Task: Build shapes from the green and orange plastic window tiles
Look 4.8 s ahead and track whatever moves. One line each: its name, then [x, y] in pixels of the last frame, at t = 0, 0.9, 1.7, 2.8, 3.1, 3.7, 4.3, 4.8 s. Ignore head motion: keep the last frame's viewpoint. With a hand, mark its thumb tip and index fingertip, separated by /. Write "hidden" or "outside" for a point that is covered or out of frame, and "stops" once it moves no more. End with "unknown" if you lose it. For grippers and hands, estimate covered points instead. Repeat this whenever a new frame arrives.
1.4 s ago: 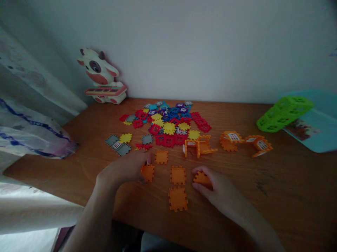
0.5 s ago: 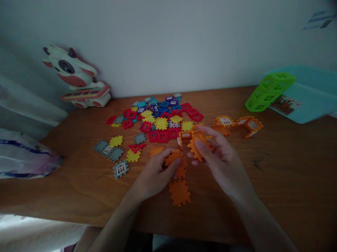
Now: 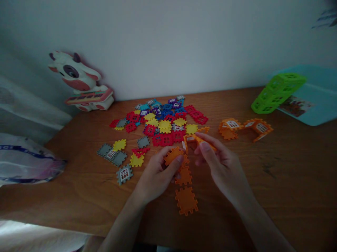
orange square tile: [173, 157] [176, 158] [179, 160] [160, 146] [162, 152] [174, 158] hidden hidden
orange square tile: [205, 144] [197, 151] [195, 159] [170, 158] [172, 163] [180, 168] hidden hidden
orange square tile: [184, 176] [184, 176] [184, 176] [190, 176] [202, 166] [195, 165] [185, 168] [186, 169]
left hand: [184, 156]/[184, 155] [186, 158]/[185, 161] [186, 161]/[189, 153] [167, 149]/[174, 143] [157, 140]/[173, 145] [178, 158]/[185, 148] [177, 165]/[185, 152] [178, 173]/[186, 151]
right hand: [199, 142]/[193, 136] [189, 153]/[189, 154] [187, 157]/[189, 163] [190, 182]/[187, 166] [194, 165]/[201, 168] [193, 162]/[193, 145] [183, 162]/[186, 157] [184, 160]/[188, 157]

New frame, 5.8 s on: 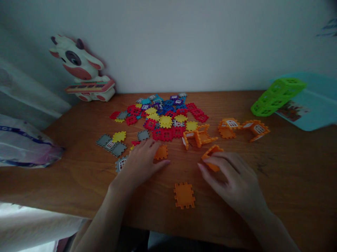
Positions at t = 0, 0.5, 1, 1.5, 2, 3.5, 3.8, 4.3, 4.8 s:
orange square tile: [212, 151] hidden hidden hidden [224, 163] stops
orange square tile: [217, 155] [236, 176] stops
orange square tile: [212, 165] hidden hidden hidden [217, 171] stops
orange square tile: [161, 153] [173, 163] [178, 164] [183, 166] stops
orange tile section with white windows: [190, 139] [190, 139] [190, 139] [188, 142] [190, 150] [174, 139] [176, 142] [177, 144] [176, 145]
orange tile section with open frames: [204, 136] [204, 136] [208, 134] [211, 136] [222, 143] [217, 146] [226, 143] [227, 139] [249, 137]
left hand: [167, 158]/[162, 146] [176, 166]/[171, 157] [187, 160]/[189, 143] [184, 156]/[188, 143] [189, 159]/[187, 156] [169, 134]/[175, 133] [170, 136]/[180, 136] [171, 137]/[181, 137] [170, 137]/[178, 135]
right hand: [202, 166]/[203, 165] [184, 173]/[189, 172] [202, 145]/[203, 136] [205, 145]/[205, 144] [222, 139]/[221, 139] [226, 143]/[224, 137] [231, 137]/[229, 128] [233, 137]/[231, 136] [253, 128]/[249, 124]

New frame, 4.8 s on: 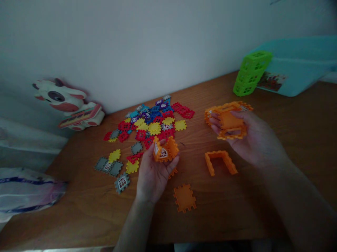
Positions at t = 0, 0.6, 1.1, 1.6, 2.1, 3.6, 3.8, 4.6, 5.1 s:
orange tile section with white windows: [165, 149] [163, 151] [162, 151] [164, 154] [166, 157] [149, 153] [150, 156] [157, 158] [155, 160]
orange tile section with open frames: [227, 122] [226, 123] [219, 127] [195, 133] [190, 135] [185, 140] [185, 144] [185, 147] [181, 153]
left hand: [155, 144]/[164, 139] [160, 142]/[162, 142] [155, 141]/[161, 142] [151, 143]/[166, 141] [151, 145]/[167, 143] [150, 144]/[148, 141] [158, 149]/[148, 144] [155, 149]/[153, 147] [152, 151]/[152, 150]
right hand: [228, 112]/[224, 109] [236, 102]/[224, 111] [227, 113]/[215, 116] [196, 130]/[204, 122] [198, 131]/[200, 123] [195, 130]/[192, 139] [190, 141]/[190, 147] [191, 140]/[187, 147] [176, 148]/[179, 155]

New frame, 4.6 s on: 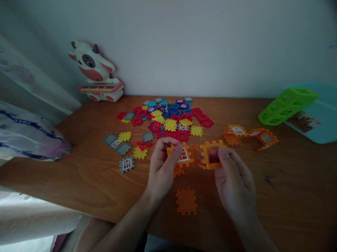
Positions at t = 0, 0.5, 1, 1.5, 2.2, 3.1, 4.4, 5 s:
orange tile section with white windows: [181, 155] [180, 157] [187, 162] [189, 164] [203, 169] [196, 175] stops
orange tile section with open frames: [210, 155] [204, 159] [210, 157] [209, 159] [217, 162] [200, 159] [204, 170] [207, 171]
left hand: [178, 146]/[177, 144] [176, 147]/[177, 146] [186, 152]/[194, 147] [188, 155]/[195, 147] [194, 161]/[202, 160] [183, 167]/[193, 157] [187, 166]/[197, 164] [194, 165]/[197, 167]
right hand: [220, 150]/[211, 156] [201, 153]/[200, 160] [211, 149]/[204, 155] [209, 151]/[205, 161] [214, 161]/[211, 169] [196, 161]/[202, 139] [203, 153]/[202, 157] [203, 158]/[194, 156]

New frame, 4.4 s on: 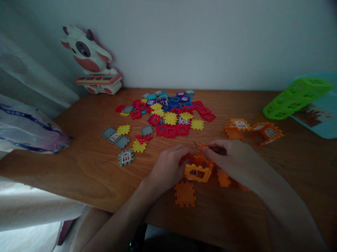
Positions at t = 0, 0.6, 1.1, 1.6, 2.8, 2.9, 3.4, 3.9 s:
orange square tile: [242, 185] [242, 185] [242, 185] [242, 185] [242, 185] [242, 185] [242, 185] [245, 179]
orange tile section with white windows: [195, 168] [194, 169] [194, 169] [194, 169] [195, 169] [193, 164] [194, 159] [200, 159]
orange tile section with open frames: [204, 164] [207, 165] [206, 165] [206, 165] [204, 159] [198, 153] [199, 150] [206, 151]
left hand: [186, 160]/[197, 157] [193, 159]/[196, 161] [191, 160]/[195, 162] [191, 159]/[194, 161] [194, 156]/[193, 160] [191, 152]/[190, 154] [192, 161]/[192, 141] [197, 167]/[196, 149]
right hand: [204, 147]/[202, 151] [203, 152]/[194, 150] [201, 152]/[194, 158] [200, 152]/[191, 156] [202, 174]/[199, 156] [216, 157]/[214, 144] [225, 171]/[230, 156] [218, 170]/[237, 181]

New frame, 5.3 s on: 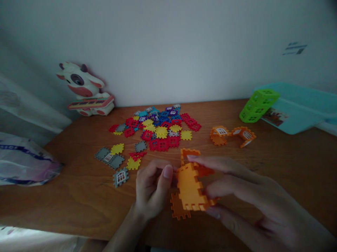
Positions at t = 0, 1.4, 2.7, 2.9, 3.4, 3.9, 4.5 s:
orange square tile: [190, 186] [163, 150] [166, 148] [175, 155] [207, 144] [218, 140] [211, 144]
orange square tile: [206, 202] [177, 144] [178, 141] [189, 147] [223, 141] [226, 141] [229, 141]
orange square tile: [203, 170] [173, 169] [176, 162] [188, 172] [223, 156] [237, 150] [230, 154]
orange tile section with open frames: [191, 155] [191, 155] [191, 155] [191, 155] [191, 155] [196, 157] [198, 157]
left hand: [170, 166]/[176, 170] [166, 149]/[168, 147] [166, 147]/[168, 142] [172, 150]/[173, 146] [175, 154]/[172, 147] [185, 165]/[185, 164] [189, 169]/[190, 160]
right hand: [209, 204]/[202, 199] [188, 157]/[191, 138] [186, 173]/[187, 153] [174, 178]/[177, 166] [211, 153]/[212, 149] [220, 145]/[221, 143] [214, 153]/[213, 149]

